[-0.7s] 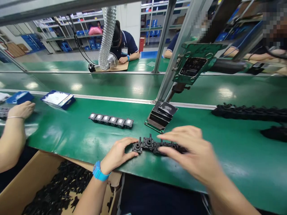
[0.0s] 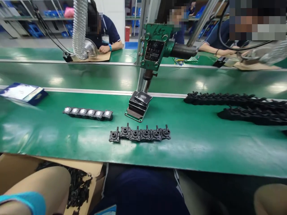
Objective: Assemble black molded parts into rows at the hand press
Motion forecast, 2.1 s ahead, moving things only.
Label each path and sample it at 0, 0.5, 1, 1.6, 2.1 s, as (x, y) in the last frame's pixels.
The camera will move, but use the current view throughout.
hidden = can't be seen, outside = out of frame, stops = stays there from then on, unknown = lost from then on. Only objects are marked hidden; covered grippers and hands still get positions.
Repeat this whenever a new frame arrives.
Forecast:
green hand press: (154, 51) (154, 51) (154, 51) (146, 63) (167, 65)

